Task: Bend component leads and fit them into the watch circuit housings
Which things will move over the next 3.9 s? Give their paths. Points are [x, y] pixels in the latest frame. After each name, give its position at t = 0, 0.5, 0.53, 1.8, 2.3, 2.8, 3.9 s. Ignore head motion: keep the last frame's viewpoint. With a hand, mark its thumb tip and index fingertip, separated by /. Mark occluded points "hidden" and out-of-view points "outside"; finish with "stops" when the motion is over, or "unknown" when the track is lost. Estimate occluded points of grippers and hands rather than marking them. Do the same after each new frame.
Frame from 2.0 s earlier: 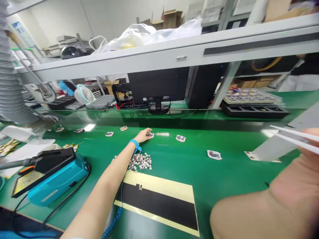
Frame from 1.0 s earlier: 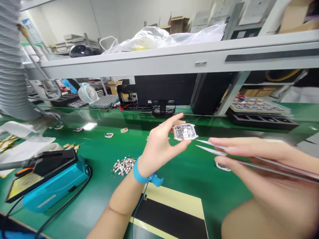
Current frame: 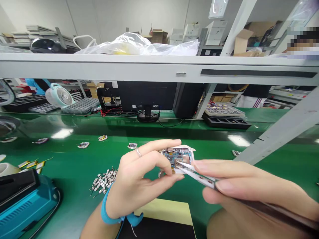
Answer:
metal tweezers with white tips: [239, 197] [246, 193] [246, 195] hidden hidden hidden [227, 222]
white watch circuit housing: [177, 159] [179, 163] [179, 165] [180, 180] [180, 182] [180, 183] [180, 185]
left hand: [178, 173]/[171, 177] [181, 184]/[172, 189] [181, 185]/[172, 190] [197, 209]/[175, 190] [191, 214]/[182, 170] [192, 217]/[181, 174] [194, 221]/[180, 183]
right hand: [215, 205]/[219, 198] [220, 192]/[232, 185] [220, 195]/[230, 184] unknown

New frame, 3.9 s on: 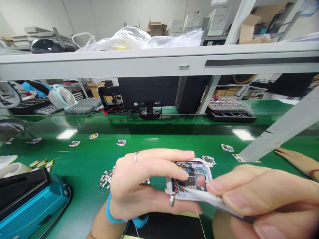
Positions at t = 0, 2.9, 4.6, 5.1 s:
metal tweezers with white tips: [239, 214] hidden hidden outside
white watch circuit housing: [189, 179] [206, 146] stops
white watch circuit housing: [209, 161] [209, 161] [247, 168] [237, 160]
left hand: [205, 213]/[190, 177] [223, 153]/[224, 141] [229, 182]/[238, 184] [217, 172]/[229, 183]

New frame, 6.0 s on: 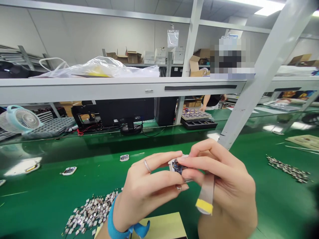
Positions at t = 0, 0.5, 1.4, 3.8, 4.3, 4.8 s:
metal tweezers with white tips: [207, 189] [254, 176] [231, 176] [220, 204] [222, 202] [220, 201]
white watch circuit housing: [179, 168] [177, 163] [176, 166] [181, 183] stops
left hand: [181, 186]/[185, 183] [176, 177]/[175, 153] [177, 185]/[175, 162] [194, 212]/[177, 183] [192, 210]/[176, 176] [190, 202]/[177, 179]
right hand: [185, 167]/[181, 163] [273, 160]/[231, 185] [208, 182]/[210, 175] [232, 226]/[227, 197] [223, 226]/[235, 210] [217, 222]/outside

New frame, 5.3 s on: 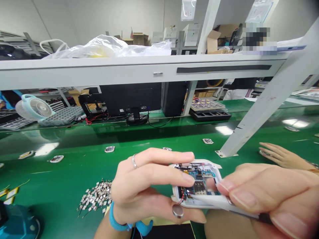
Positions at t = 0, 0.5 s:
metal tweezers with white tips: [254, 215] [245, 214]
left hand: [215, 223]/[193, 183] [209, 221]/[186, 182]

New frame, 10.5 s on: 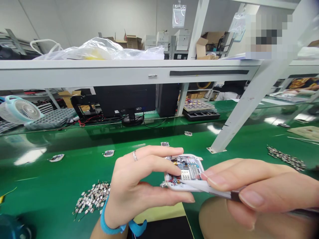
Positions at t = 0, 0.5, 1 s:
left hand: [194, 199]/[181, 174] [190, 198]/[182, 170] [187, 189]/[179, 172]

